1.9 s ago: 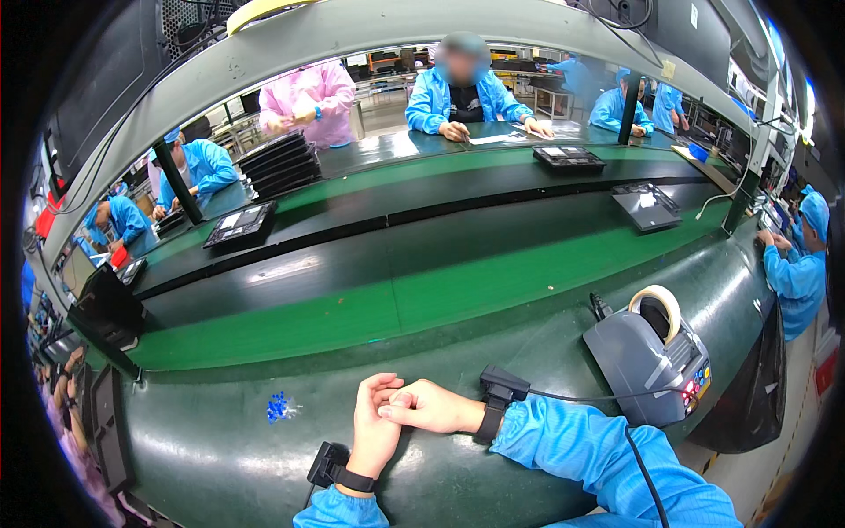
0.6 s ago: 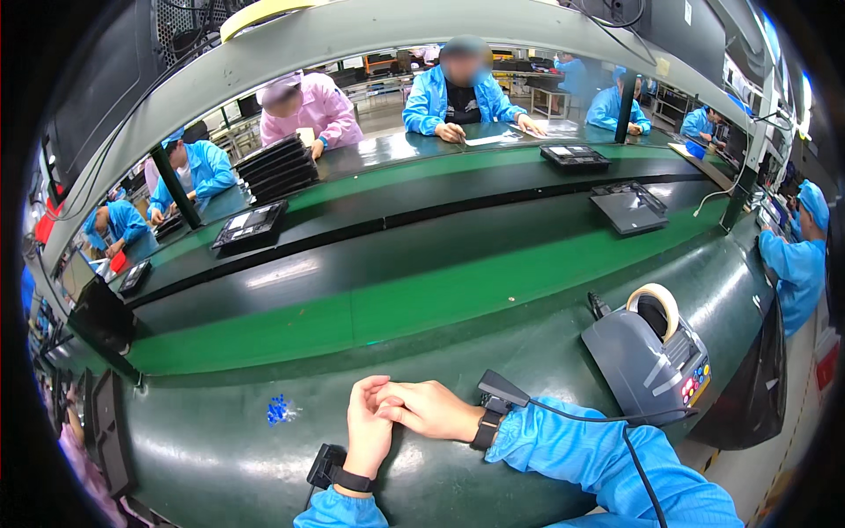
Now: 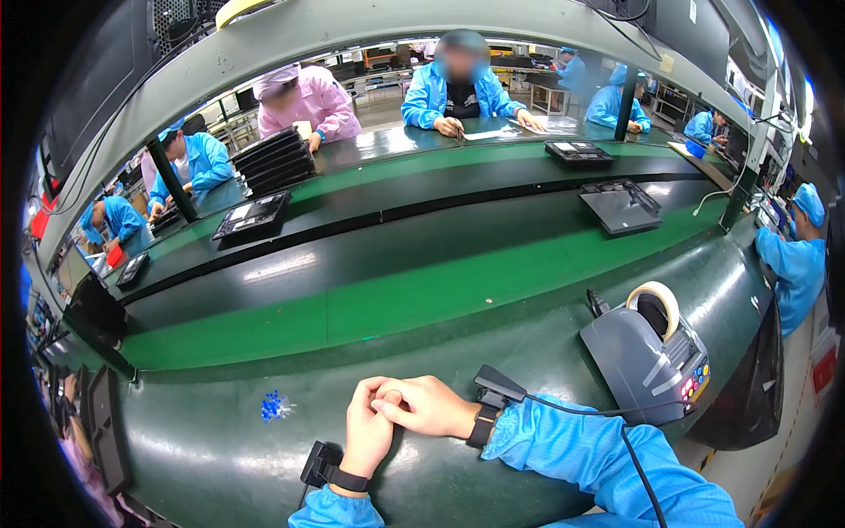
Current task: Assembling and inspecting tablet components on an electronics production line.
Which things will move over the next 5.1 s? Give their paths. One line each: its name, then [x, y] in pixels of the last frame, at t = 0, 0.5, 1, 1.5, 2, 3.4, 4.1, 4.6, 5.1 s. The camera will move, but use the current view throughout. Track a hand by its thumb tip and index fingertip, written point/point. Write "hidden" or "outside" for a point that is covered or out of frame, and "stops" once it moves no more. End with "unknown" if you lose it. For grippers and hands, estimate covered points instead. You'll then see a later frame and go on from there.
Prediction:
right hand: [380, 408]/[380, 399] [380, 407]/[381, 399] [379, 406]/[381, 398] [381, 407]/[376, 400] [382, 410]/[372, 397] [387, 412]/[379, 406] [387, 416]/[407, 407] [394, 400]/[385, 400] [394, 405]/[385, 398]

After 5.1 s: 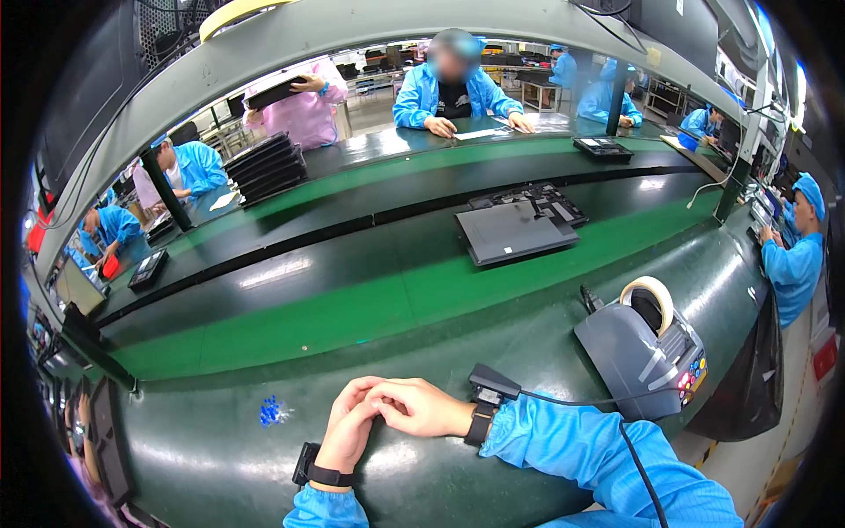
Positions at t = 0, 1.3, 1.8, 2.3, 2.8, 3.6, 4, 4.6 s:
tablet with display panel and chassis: [519, 226] [519, 226] [519, 226] [519, 226] [519, 226] [519, 226] [519, 226] [401, 266]
dark gray foam pad: hidden [483, 270] [483, 270] [483, 270] [483, 270] [483, 270] [483, 270] [396, 300]
left hand: [377, 400]/[381, 381] [376, 397]/[380, 381] [377, 398]/[380, 381] [374, 402]/[380, 380] [377, 406]/[382, 381] [377, 404]/[381, 381] [369, 386]/[382, 383] [367, 384]/[382, 405]
right hand: [380, 409]/[372, 402] [381, 406]/[369, 399] [379, 406]/[372, 403] [376, 405]/[374, 407] [377, 401]/[385, 411] [378, 401]/[376, 405] [399, 347]/[399, 366] [460, 223]/[489, 223]

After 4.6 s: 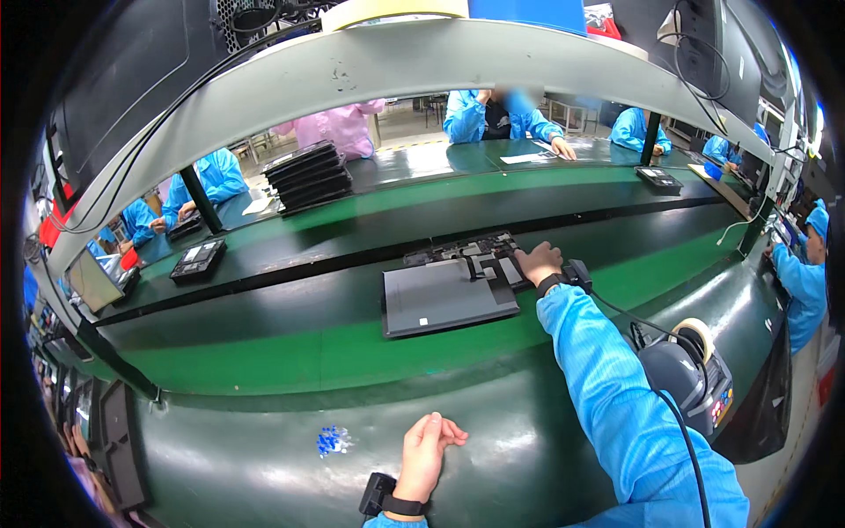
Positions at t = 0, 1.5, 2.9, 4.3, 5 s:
tablet with display panel and chassis: [452, 289] [490, 487] [501, 502] [494, 498] [524, 434]
dark gray foam pad: [452, 326] outside hidden hidden hidden
left hand: [435, 414]/[449, 434] [406, 516]/[414, 506] [429, 465]/[420, 471] [309, 447]/[304, 436] [498, 366]/[482, 385]
right hand: [516, 251]/[542, 252] [571, 401]/[569, 405] [534, 444]/[516, 445] [535, 440]/[519, 444] [608, 416]/[581, 430]

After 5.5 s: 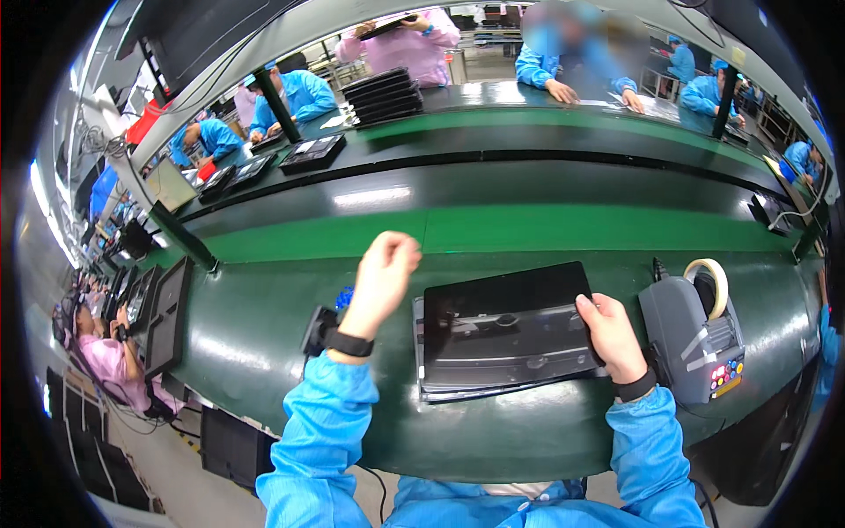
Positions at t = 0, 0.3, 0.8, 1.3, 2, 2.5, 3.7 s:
tablet with display panel and chassis: [507, 331] [499, 336] [496, 340] [500, 333] [494, 304] [494, 310] [484, 308]
left hand: [411, 243]/[413, 248] [410, 323]/[412, 343] [426, 336]/[417, 350] [423, 329]/[402, 347] [410, 267]/[417, 270] [410, 285]/[415, 275] [383, 291]/[378, 277]
right hand: [580, 296]/[576, 310] [571, 303]/[571, 319] [565, 305]/[583, 303] [580, 294]/[599, 300] [577, 271]/[578, 264] [587, 273]/[590, 285] [725, 426]/[717, 422]

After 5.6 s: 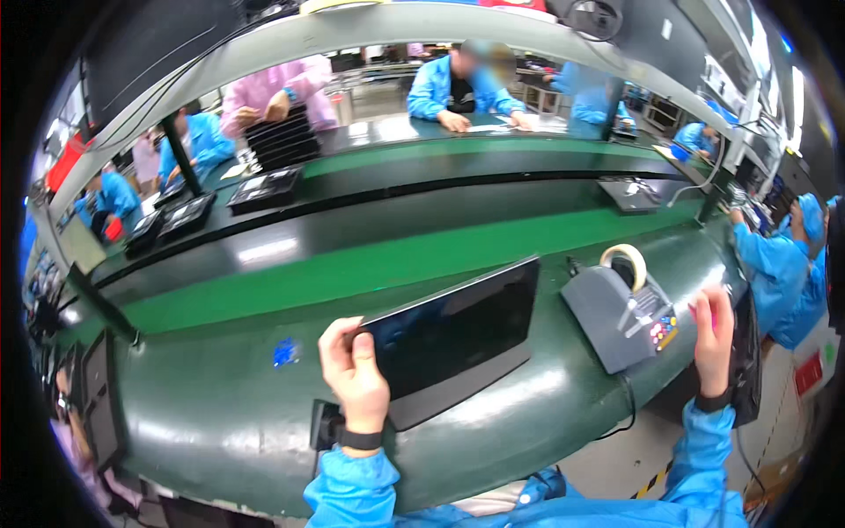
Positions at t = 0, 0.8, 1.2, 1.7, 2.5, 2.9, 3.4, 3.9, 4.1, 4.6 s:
tablet with display panel and chassis: [449, 333] [421, 353] [438, 346] [454, 304] [453, 365] [449, 365] [464, 369] [464, 368] [471, 369] [457, 365]
small piece of white tape: hidden [390, 311] [392, 320] [364, 291] [401, 431] [399, 430] [415, 432] [416, 432] [418, 433] [411, 429]
small piece of white tape: hidden hidden hidden hidden [652, 347] [652, 346] [521, 301] [511, 299] [520, 300] [495, 293]
left hand: [360, 334]/[351, 322] [361, 336]/[351, 322] [366, 340]/[354, 327] [338, 329]/[328, 310] [404, 347]/[407, 347] [399, 347]/[406, 338] [420, 353]/[427, 342] [420, 352]/[426, 341] [423, 354]/[431, 344] [408, 349]/[414, 340]
right hand: [693, 305]/[690, 313] [412, 319]/[410, 304] [403, 328]/[401, 311] [502, 387]/[494, 369] [619, 353]/[612, 353] [663, 351]/[652, 358] [527, 304]/[532, 309] [515, 291]/[504, 304] [513, 295]/[503, 309] [504, 285]/[494, 311]

